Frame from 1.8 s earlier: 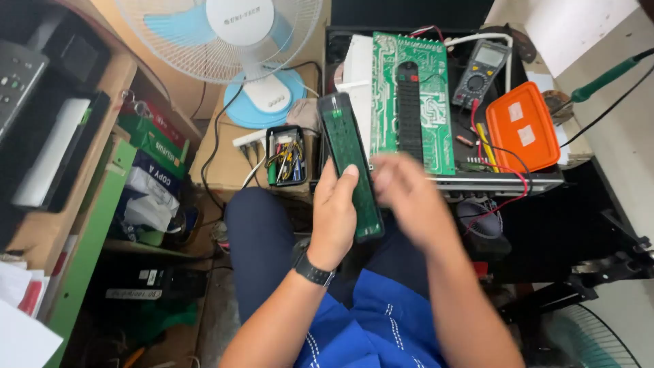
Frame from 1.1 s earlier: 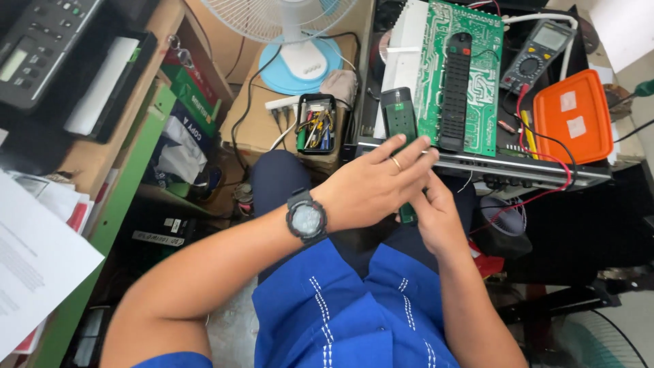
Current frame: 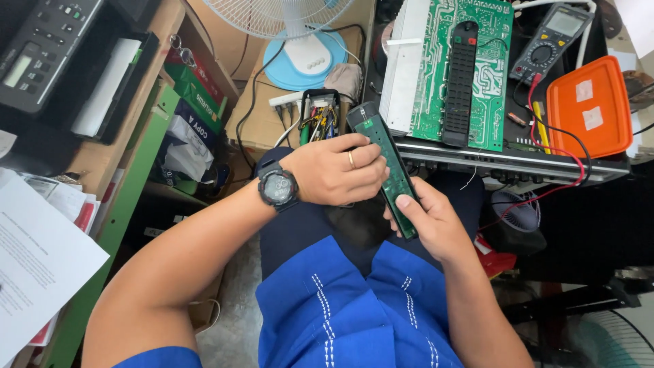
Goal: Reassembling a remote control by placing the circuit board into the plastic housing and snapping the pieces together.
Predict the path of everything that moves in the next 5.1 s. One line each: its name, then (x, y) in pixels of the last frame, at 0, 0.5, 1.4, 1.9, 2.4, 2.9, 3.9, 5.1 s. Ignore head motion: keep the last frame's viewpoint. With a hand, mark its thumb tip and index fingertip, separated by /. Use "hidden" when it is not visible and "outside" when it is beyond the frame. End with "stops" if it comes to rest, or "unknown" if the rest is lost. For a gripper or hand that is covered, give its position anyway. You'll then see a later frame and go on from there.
narrow green and brown remote circuit board: (389, 175) (384, 176) (379, 172) (375, 172) (380, 169) (381, 176) (393, 169) hidden
black plastic remote back housing: (386, 171) (382, 172) (376, 168) (373, 168) (378, 165) (379, 170) (395, 164) hidden
left hand: (380, 191)/(381, 174) (374, 195)/(375, 176) (364, 161)/(367, 151) (356, 161)/(363, 153) (346, 151)/(375, 148) (385, 154)/(375, 132) (387, 160)/(410, 144) (383, 170)/(400, 153)
right hand: (400, 195)/(386, 198) (396, 198)/(382, 197) (392, 200)/(378, 180) (390, 200)/(376, 179) (393, 199)/(379, 177) (384, 198)/(373, 184) (386, 191)/(380, 173) (382, 192)/(377, 178)

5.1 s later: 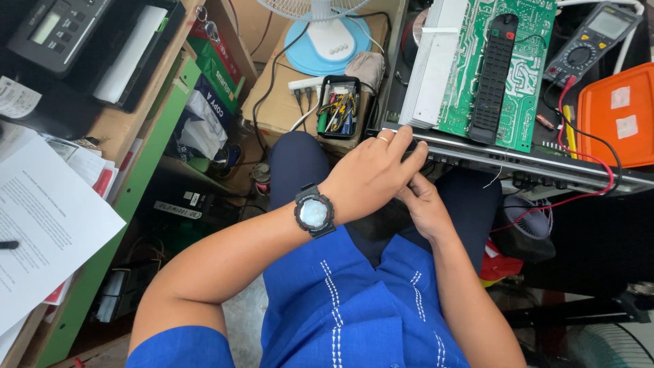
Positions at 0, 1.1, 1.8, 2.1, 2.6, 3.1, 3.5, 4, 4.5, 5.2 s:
narrow green and brown remote circuit board: hidden hidden (393, 198) (389, 185) (394, 222) (393, 223) (391, 221) (357, 160) (365, 159) (368, 160)
black plastic remote back housing: hidden (395, 212) (394, 195) (390, 180) (397, 217) (397, 218) (395, 216) (355, 155) (363, 154) (366, 155)
left hand: (404, 160)/(425, 143) (402, 212)/(414, 199) (404, 198)/(412, 174) (387, 177)/(399, 163) (408, 204)/(422, 212) (407, 203)/(423, 207) (407, 199)/(420, 203) (344, 121)/(357, 120) (356, 120)/(367, 119) (363, 139)/(375, 138)
right hand: (396, 184)/(393, 170) (387, 203)/(388, 181) (387, 193)/(382, 186) (384, 211)/(380, 189) (437, 185)/(433, 183) (432, 176)/(425, 183) (429, 174)/(420, 173) (390, 202)/(374, 181) (377, 204)/(369, 187) (380, 201)/(371, 188)

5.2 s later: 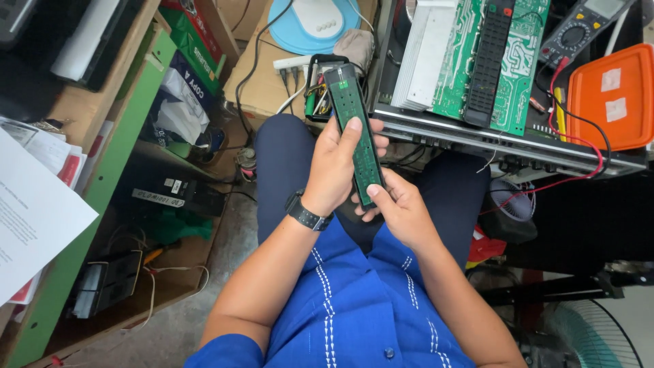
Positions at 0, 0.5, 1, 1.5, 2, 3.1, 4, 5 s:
narrow green and brown remote circuit board: (359, 142) (356, 143) (353, 146) (353, 144) (351, 151) (365, 157) (346, 151) (352, 156)
black plastic remote back housing: (357, 137) (354, 137) (350, 140) (351, 140) (350, 147) (364, 155) (344, 150) (350, 153)
black remote front cover with keypad: (488, 60) (488, 60) (488, 60) (488, 60) (488, 60) (493, 54) (378, 140) (384, 148)
left hand: (354, 120)/(365, 119) (354, 120)/(364, 121) (346, 115)/(357, 107) (345, 115)/(357, 105) (346, 111)/(359, 104) (357, 116)/(372, 115) (366, 130)/(350, 116) (376, 140)/(359, 118)
right hand: (370, 185)/(361, 172) (372, 185)/(361, 171) (371, 186)/(360, 169) (370, 186)/(359, 169) (372, 191)/(363, 171) (483, 106)/(496, 87) (399, 190)/(419, 159) (398, 184)/(392, 166)

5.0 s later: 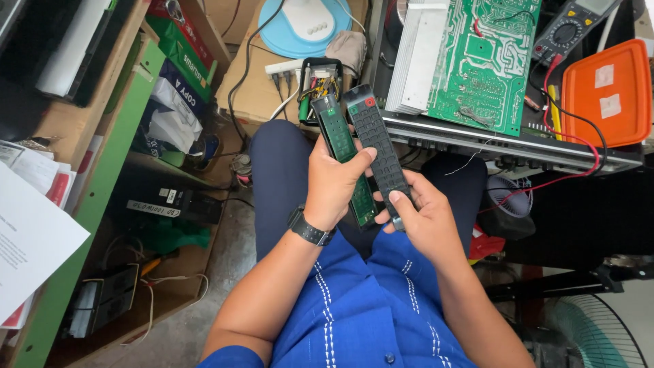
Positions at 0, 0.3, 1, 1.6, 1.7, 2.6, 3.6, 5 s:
narrow green and brown remote circuit board: (346, 166) (351, 169) (343, 165) (342, 186) (339, 187) (336, 185) (398, 165) (419, 157)
black plastic remote back housing: (344, 163) (349, 166) (341, 162) (341, 184) (338, 185) (335, 183) (393, 163) (380, 160)
black remote front cover with keypad: (379, 157) (383, 165) (377, 183) (383, 169) (380, 171) (445, 113) (488, 40) (488, 40)
left hand: (370, 150)/(352, 127) (372, 154)/(359, 137) (361, 144)/(353, 137) (327, 147)/(351, 150) (322, 146)/(350, 149) (315, 138)/(355, 145) (391, 125)/(412, 139) (410, 151)/(405, 130)
right hand: (394, 193)/(387, 174) (392, 197)/(385, 176) (388, 199)/(377, 176) (393, 183)/(383, 158) (389, 185)/(379, 158) (467, 131)/(473, 96) (423, 111)/(428, 89) (446, 94)/(431, 78)

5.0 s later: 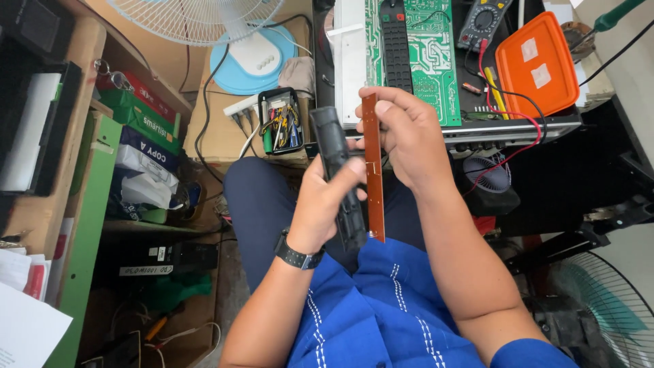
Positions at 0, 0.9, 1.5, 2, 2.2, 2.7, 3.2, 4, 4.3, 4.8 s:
narrow green and brown remote circuit board: (373, 168) (404, 67) (404, 48) (402, 35) (352, 100) (370, 125) (356, 148) (329, 158) stops
black plastic remote back housing: (339, 178) (353, 144) (333, 153) (330, 154) (330, 154) (309, 179) (312, 180) (315, 176) (319, 178) (321, 180)
black remote front cover with keypad: (396, 49) (396, 49) (396, 52) (391, 38) (337, 107) (319, 163) stops
left hand: (362, 164)/(357, 144) (376, 120)/(373, 110) (349, 133)/(348, 121) (348, 130)/(347, 117) (333, 128)/(339, 118) (307, 159)/(317, 123) (318, 163)/(329, 130) (318, 161)/(330, 132) (324, 162)/(333, 130) (324, 161)/(334, 133)
right hand: (380, 106)/(364, 93) (400, 107)/(408, 72) (386, 79)/(419, 48) (388, 82)/(421, 38) (354, 146)/(370, 87) (363, 159)/(375, 116) (359, 169)/(365, 131) (332, 179)/(333, 150) stops

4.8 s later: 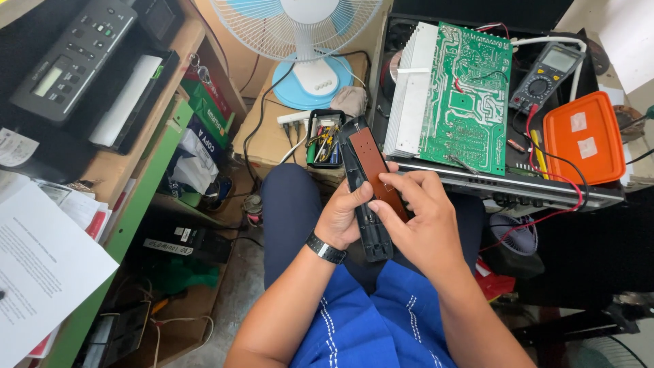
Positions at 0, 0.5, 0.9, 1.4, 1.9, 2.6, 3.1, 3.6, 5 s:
narrow green and brown remote circuit board: (379, 181) (375, 185) (369, 179) (374, 187) (373, 196) (364, 202) (366, 207) (372, 205) (361, 194)
black plastic remote back housing: (364, 197) (357, 193) (350, 188) (343, 171) (337, 171) (323, 167) (320, 167) (324, 179) (340, 191)
black remote front cover with keypad: (376, 180) (374, 184) (369, 177) (374, 186) (373, 196) (364, 202) (365, 205) (372, 204) (364, 192)
left hand: (372, 181)/(384, 158) (365, 179)/(378, 158) (354, 171)/(369, 152) (365, 156)/(357, 155) (370, 163)/(354, 160) (351, 162)/(340, 150) (345, 163)/(334, 153) (325, 146)/(339, 147) (350, 164)/(357, 169)
right hand: (375, 201)/(384, 174) (417, 189)/(410, 161) (408, 200)/(392, 194) (387, 211)/(382, 201) (382, 213)/(373, 195) (373, 216)/(365, 191) (383, 209)/(362, 196) (387, 206)/(367, 191) (361, 206)/(360, 185)

